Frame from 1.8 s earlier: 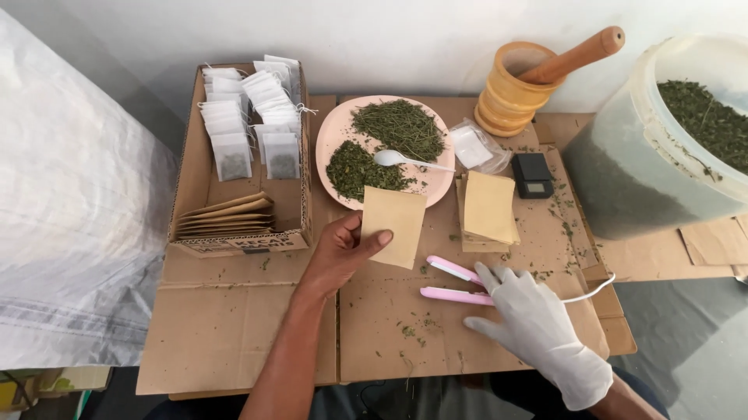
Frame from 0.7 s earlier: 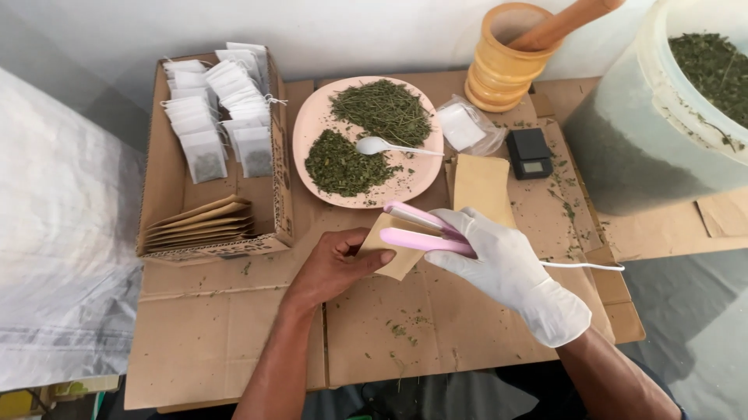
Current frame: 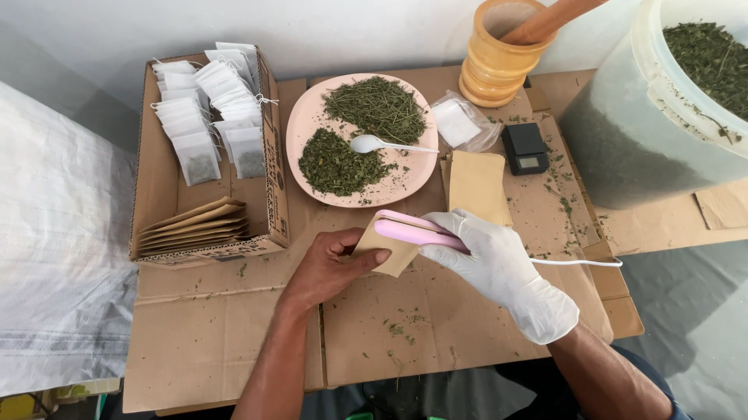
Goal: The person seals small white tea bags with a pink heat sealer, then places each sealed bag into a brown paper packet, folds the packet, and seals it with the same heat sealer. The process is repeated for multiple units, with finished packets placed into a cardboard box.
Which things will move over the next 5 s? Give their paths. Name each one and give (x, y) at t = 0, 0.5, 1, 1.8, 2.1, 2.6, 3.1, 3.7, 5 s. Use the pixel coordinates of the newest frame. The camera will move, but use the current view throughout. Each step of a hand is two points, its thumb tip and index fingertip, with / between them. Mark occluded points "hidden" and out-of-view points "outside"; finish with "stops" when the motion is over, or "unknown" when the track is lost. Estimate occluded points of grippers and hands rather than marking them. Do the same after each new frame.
pink heat sealer: (425, 233) (426, 228) (428, 227) (430, 223) (430, 219) (431, 216) (431, 215) (430, 213) (428, 219)
left hand: (380, 258)/(385, 247) (377, 250)/(388, 245) (381, 235)/(389, 221) (370, 230)/(389, 228) (366, 230)/(387, 226) (365, 228)/(384, 213) (361, 230)/(380, 220) (366, 231)/(386, 218) (387, 248)/(389, 232)
right hand: (427, 251)/(430, 219) (427, 244)/(430, 215) (427, 243)/(431, 216) (428, 238)/(433, 210) (430, 233)/(434, 206) (429, 232)/(434, 204) (430, 230)/(435, 201) (431, 229)/(435, 202) (428, 234)/(433, 207)

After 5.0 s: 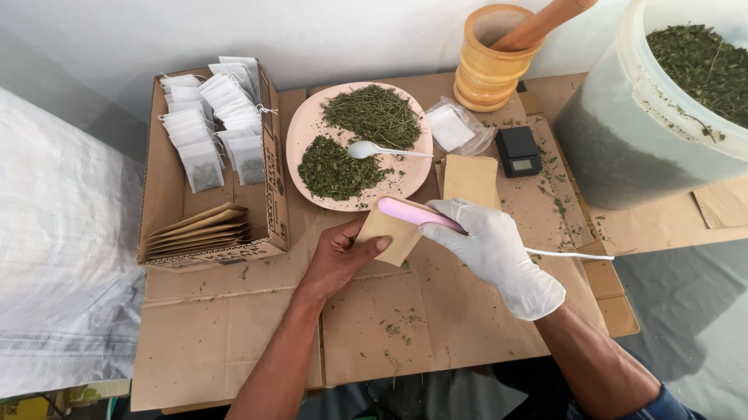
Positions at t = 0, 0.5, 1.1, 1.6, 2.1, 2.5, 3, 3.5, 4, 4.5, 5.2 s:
left hand: (387, 245)/(389, 230) (388, 243)/(391, 229) (386, 244)/(389, 233) (385, 245)/(389, 233) (388, 246)/(391, 238) (390, 245)/(393, 240) (366, 229)/(387, 236) stops
right hand: (426, 231)/(431, 206) (426, 227)/(426, 213) (431, 223)/(424, 228) (430, 222)/(425, 235) (428, 221)/(426, 218) (424, 228)/(433, 207) (428, 228)/(435, 206) (429, 229)/(437, 207) (428, 227)/(437, 206) (425, 228)/(432, 207) (436, 224)/(430, 230)

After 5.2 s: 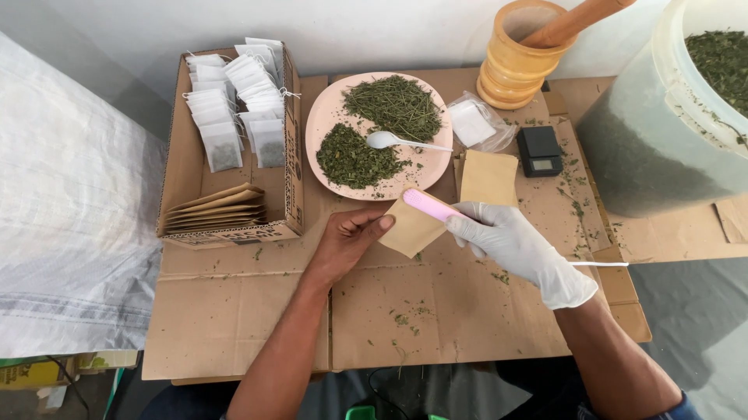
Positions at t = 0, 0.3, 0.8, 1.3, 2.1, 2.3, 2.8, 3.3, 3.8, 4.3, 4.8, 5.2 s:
pink heat sealer: (445, 213) (447, 217) (443, 211) (440, 207) (437, 184) (439, 183) (438, 183) (438, 182) (476, 195) (455, 258) (449, 261) (449, 263)
brown paper packet: (414, 226) (415, 229) (410, 231) (407, 227) (406, 205) (407, 202) (407, 201) (407, 202) (382, 183) (368, 178) (371, 178) (377, 180)
left hand: (385, 220)/(396, 214) (384, 223)/(396, 217) (388, 226)/(397, 213) (384, 221)/(396, 214) (384, 193)/(393, 186) (383, 194)/(393, 186) (382, 190)/(392, 181) (383, 193)/(393, 187) (352, 182)/(366, 177) (339, 179)/(351, 172) (346, 176)/(356, 171) (346, 182)/(355, 169)
right hand: (451, 217)/(444, 222) (450, 218)/(446, 235) (440, 225)/(449, 202) (440, 222)/(445, 196) (437, 200)/(446, 171) (439, 198)/(446, 168) (438, 198)/(445, 168) (438, 199)/(446, 169) (466, 217)/(479, 172) (446, 281)/(455, 237) (443, 285)/(443, 239) (439, 210)/(441, 180)

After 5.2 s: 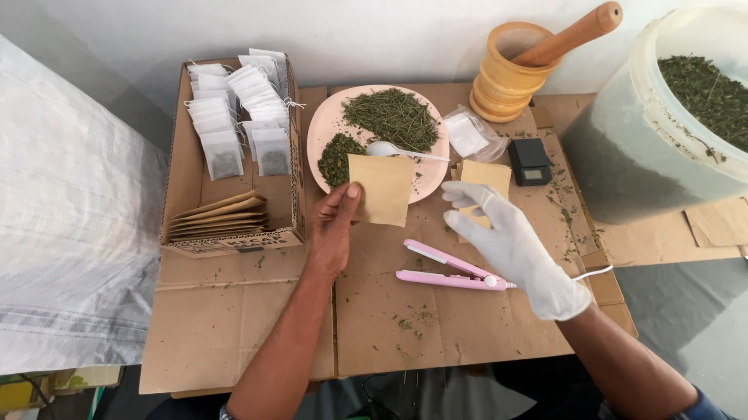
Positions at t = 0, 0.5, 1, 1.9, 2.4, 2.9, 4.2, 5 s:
brown paper packet: (380, 189) (383, 185) (389, 188) (339, 183) (218, 170) (215, 192) (213, 203) (213, 203)
left hand: (350, 190)/(358, 179) (354, 190)/(356, 175) (341, 185)/(316, 143) (314, 166)/(334, 157) (182, 153)/(185, 151) (188, 187)/(189, 183) (394, 234)/(393, 233) (366, 223)/(361, 230)
right hand: (443, 218)/(444, 189) (420, 200)/(421, 192) (417, 197)/(421, 187) (364, 160)/(370, 148) (383, 179)/(381, 171) (428, 202)/(424, 193) (435, 260)/(430, 242) (423, 266)/(426, 246)

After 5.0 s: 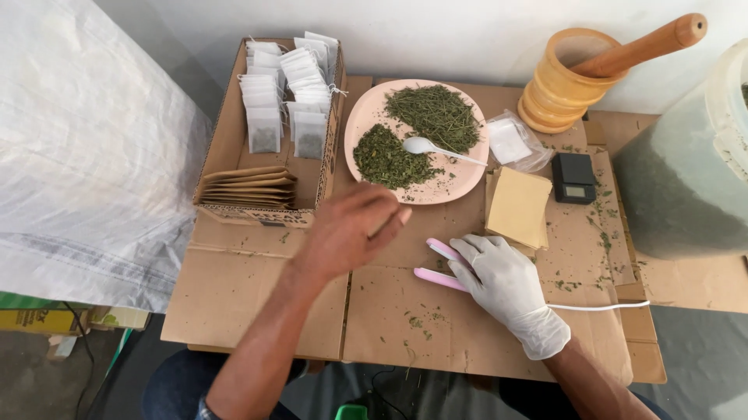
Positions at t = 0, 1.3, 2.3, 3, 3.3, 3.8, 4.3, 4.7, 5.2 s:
white tea bag: (309, 136) (307, 139) (383, 150) (468, 224) (477, 235) (473, 258) (474, 259) (485, 256) (479, 264)
left hand: (399, 213)/(393, 219) (300, 139)/(291, 144) (374, 176)/(367, 171) (481, 253)/(467, 248) (449, 243)/(433, 259) (474, 255)/(471, 222) (438, 231)/(444, 228) (392, 211)/(394, 201) (483, 285)/(472, 212)
right hand: (450, 265)/(455, 246) (456, 260)/(454, 247) (477, 241)/(476, 245) (487, 228)/(479, 225) (498, 226)/(489, 219) (491, 233)/(476, 226) (489, 246)/(470, 237) (504, 236)/(489, 226) (499, 241)/(480, 231)

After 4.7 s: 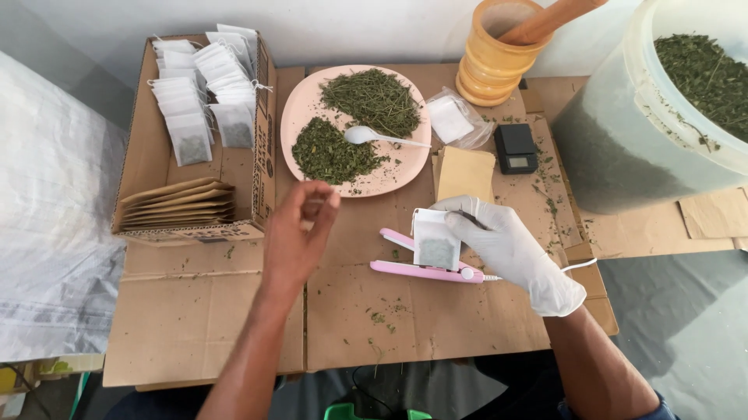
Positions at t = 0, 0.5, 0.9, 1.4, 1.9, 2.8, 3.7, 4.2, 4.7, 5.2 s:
pink heat sealer: (427, 270) (427, 270) (427, 270) (423, 258) (460, 224) (452, 225) (446, 223) (440, 224) stops
white tea bag: (436, 240) (429, 251) (418, 242) (364, 211) (362, 204) (415, 231) (413, 235) (410, 236) stops
left hand: (336, 207)/(337, 196) (431, 274)/(415, 199) (415, 253)/(372, 175) (358, 222)/(324, 144) (357, 211)/(317, 140) (406, 240)/(390, 167) (405, 239)/(387, 169) (402, 241)/(381, 173) stops
right hand: (453, 218)/(438, 209) (448, 224)/(428, 215) (448, 222)/(429, 204) (424, 294)/(437, 237) (464, 251)/(472, 215) (436, 245)/(442, 214) (431, 241)/(434, 216) (427, 242)/(430, 218) stops

